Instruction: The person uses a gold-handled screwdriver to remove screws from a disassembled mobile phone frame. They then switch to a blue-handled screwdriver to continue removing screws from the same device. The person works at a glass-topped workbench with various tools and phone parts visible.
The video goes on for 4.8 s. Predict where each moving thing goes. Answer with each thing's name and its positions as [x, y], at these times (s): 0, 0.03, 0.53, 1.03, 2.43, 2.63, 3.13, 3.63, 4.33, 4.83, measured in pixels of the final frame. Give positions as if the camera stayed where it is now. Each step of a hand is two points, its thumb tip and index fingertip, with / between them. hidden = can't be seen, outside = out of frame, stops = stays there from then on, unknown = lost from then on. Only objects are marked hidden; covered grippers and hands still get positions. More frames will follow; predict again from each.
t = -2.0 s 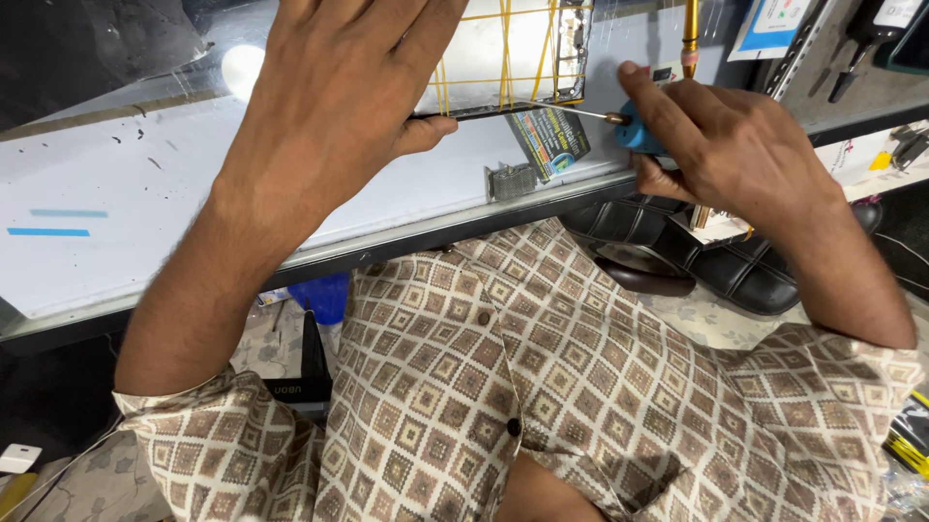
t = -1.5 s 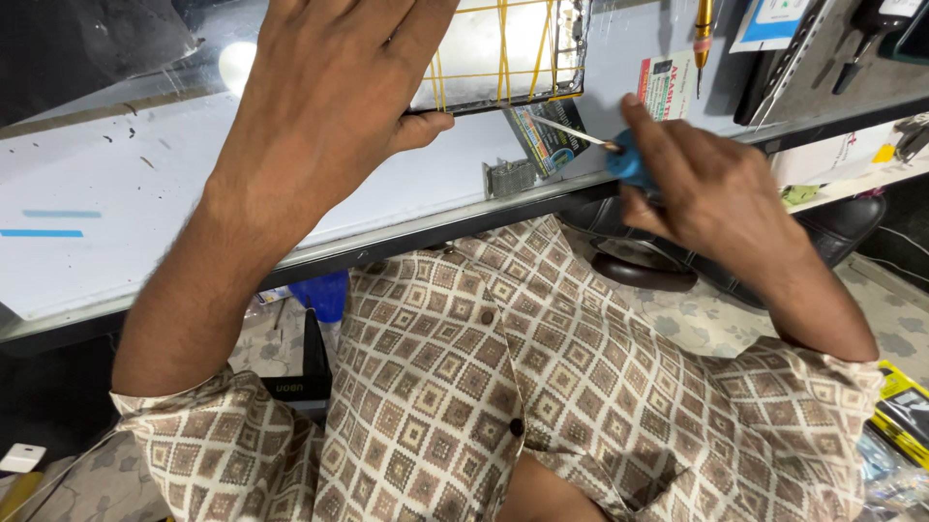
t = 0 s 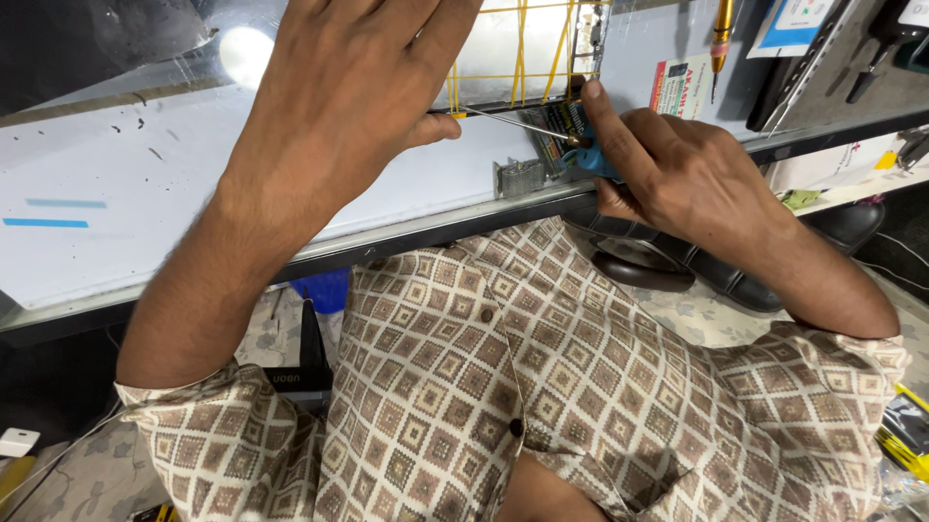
disassembled phone frame bound with yellow rubber bands: [486, 52] [487, 52] [488, 51] hidden [458, 49] [458, 49] [458, 49] [464, 68] [459, 61] [454, 111]
blue-handled screwdriver tool: [617, 164] [617, 164] [619, 162] [649, 170] [680, 128] [660, 135] [637, 100] [635, 85] [642, 88] [642, 88]
right hand: [588, 196]/[600, 90] [588, 196]/[599, 92] [586, 190]/[596, 93] [625, 173]/[659, 85] [657, 163]/[666, 90] [637, 150]/[687, 62] [606, 115]/[670, 30] [592, 125]/[693, 27] [748, 79]/[791, 56] [851, 61]/[850, 42]

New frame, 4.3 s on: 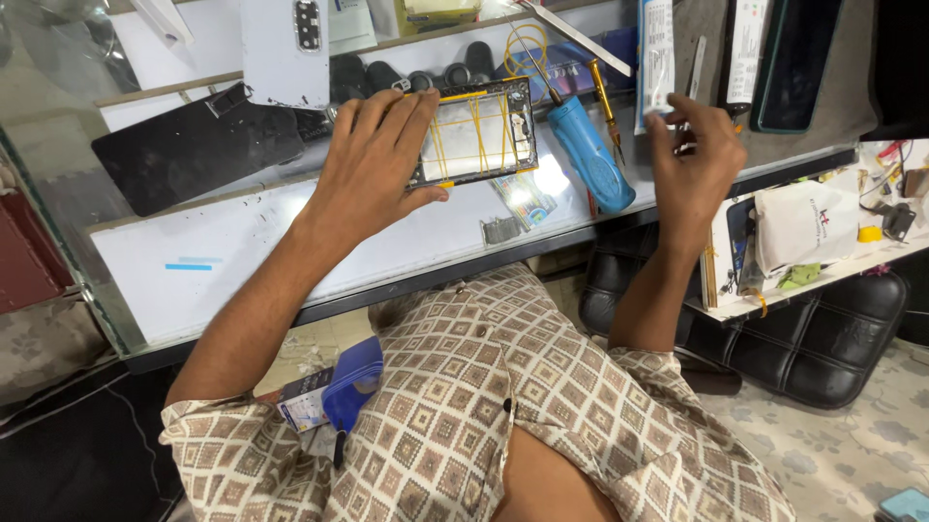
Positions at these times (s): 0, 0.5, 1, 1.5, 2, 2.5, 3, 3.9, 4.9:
disassembled phone frame bound with yellow rubber bands: [459, 138] [458, 169] [443, 177] [442, 177] [464, 179] [460, 184] [461, 188] stops
blue-handled screwdriver tool: [588, 152] [588, 152] [588, 152] [588, 152] [602, 128] [601, 229] [612, 223] [607, 236] [630, 197]
left hand: [443, 204]/[430, 95] [438, 228]/[443, 114] [427, 226]/[429, 131] [426, 234]/[376, 133] [447, 232]/[428, 156] [487, 234]/[494, 155] [489, 234]/[494, 159] stops
right hand: [649, 118]/[669, 99] [722, 102]/[719, 94] [733, 98]/[725, 90] [669, 117]/[705, 82] [578, 139]/[604, 84] [584, 227]/[578, 179] [591, 222]/[593, 164] [586, 230]/[590, 171] [610, 207]/[596, 136]

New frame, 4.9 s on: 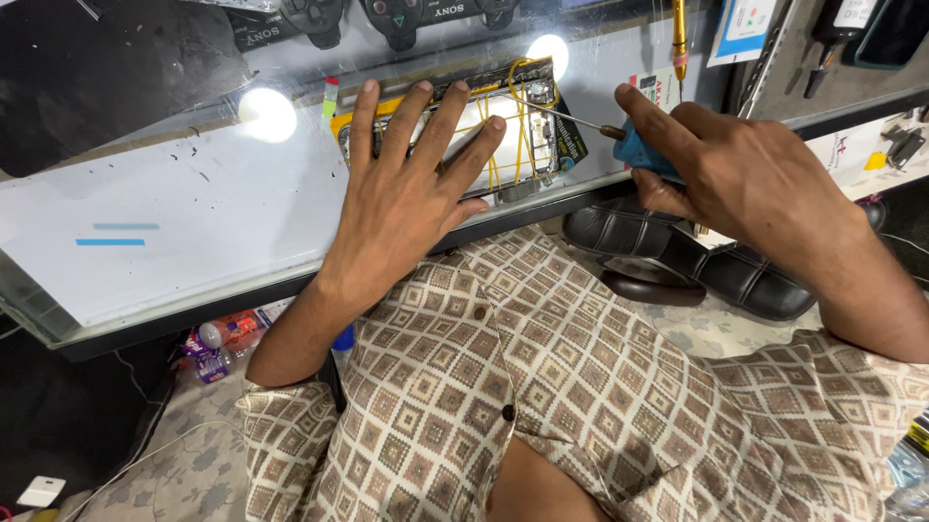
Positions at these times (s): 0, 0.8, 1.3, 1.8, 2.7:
disassembled phone frame bound with yellow rubber bands: [449, 136] [450, 139] [449, 137] [444, 144] [417, 164]
blue-handled screwdriver tool: [653, 158] [650, 169] [681, 93] [686, 65] [668, 98]
left hand: [486, 211]/[497, 124] [481, 211]/[499, 126] [485, 221]/[501, 123] [476, 219]/[493, 132] [425, 220]/[470, 177]
right hand: [633, 184]/[632, 88] [625, 195]/[627, 101] [676, 130]/[638, 42] [686, 86]/[630, 21] [674, 157]/[611, 78]

